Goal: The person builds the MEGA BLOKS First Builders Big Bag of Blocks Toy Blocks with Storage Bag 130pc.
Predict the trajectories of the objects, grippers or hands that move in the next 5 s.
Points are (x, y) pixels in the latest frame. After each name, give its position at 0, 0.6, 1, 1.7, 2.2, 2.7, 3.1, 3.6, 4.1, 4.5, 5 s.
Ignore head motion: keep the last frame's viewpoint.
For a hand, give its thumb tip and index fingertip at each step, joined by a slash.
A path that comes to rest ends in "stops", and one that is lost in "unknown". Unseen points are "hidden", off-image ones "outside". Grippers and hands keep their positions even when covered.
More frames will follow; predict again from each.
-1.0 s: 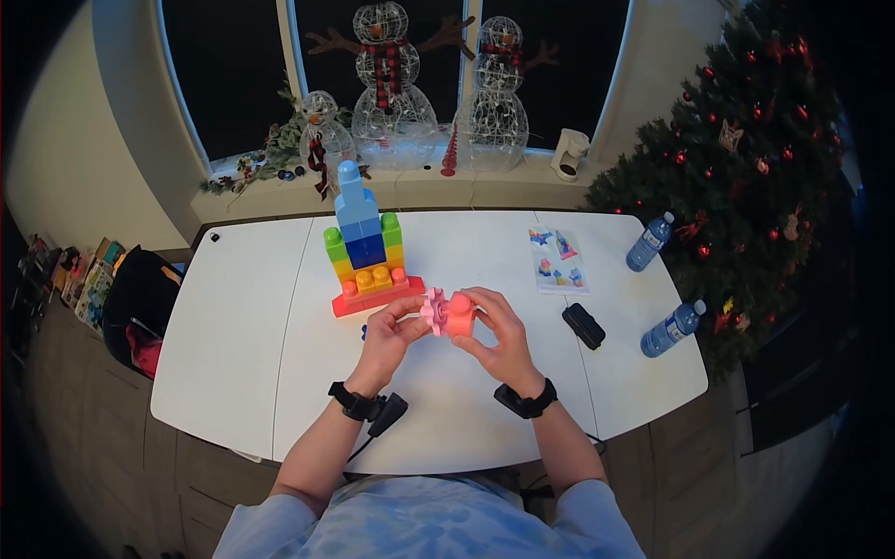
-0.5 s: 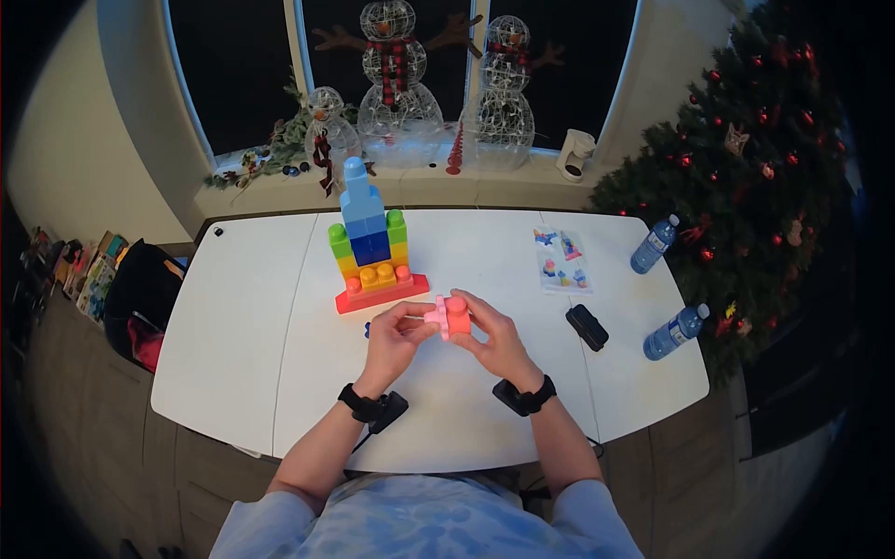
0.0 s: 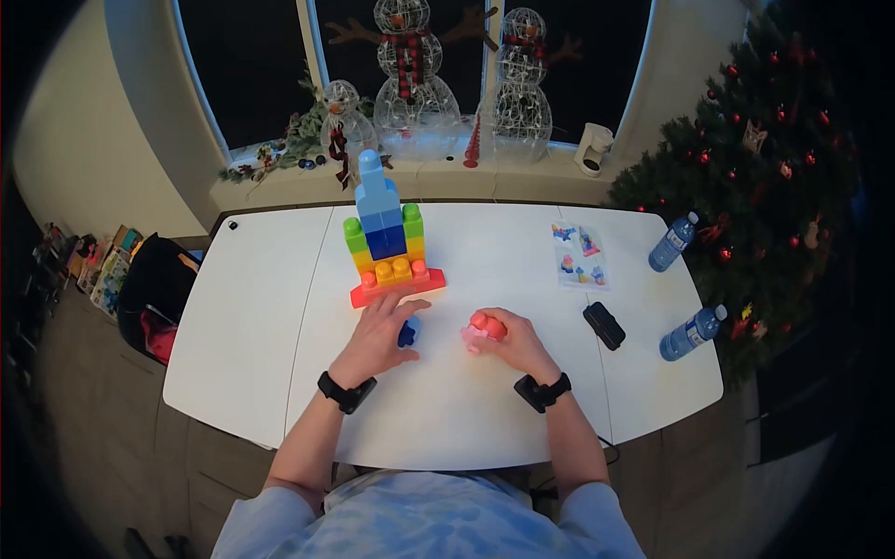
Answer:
pink gear on coral block: (482, 333) (492, 331) (488, 332) (481, 302) (417, 262) (407, 262) (403, 262) (405, 266) (409, 257) stops
dark blue gear on light blue block: (408, 331) (367, 291) (374, 273) (382, 273) (379, 271) (375, 269) stops
multicolored block tower with red base: (386, 240) (386, 240) (386, 240) (386, 240) (386, 240) (386, 240) (386, 240) (386, 240) (389, 232) (392, 219) (392, 222)
left hand: (411, 351)/(426, 305) (381, 310)/(359, 270) (380, 290)/(364, 251) (382, 294)/(376, 252) (380, 301)/(367, 254) (378, 301)/(366, 253) (376, 301)/(366, 252) (375, 299)/(364, 251) (396, 326)/(357, 279) (396, 321)/(359, 267) (336, 310)/(330, 298)
right hand: (473, 339)/(478, 313) (495, 333)/(492, 308) (496, 333)/(498, 309) (493, 303)/(492, 279) (430, 261)/(424, 237) (420, 260)/(411, 240) (417, 263)/(405, 244) (426, 270)/(410, 244) (442, 302)/(440, 264) (446, 291)/(440, 255) (506, 291)/(514, 293)

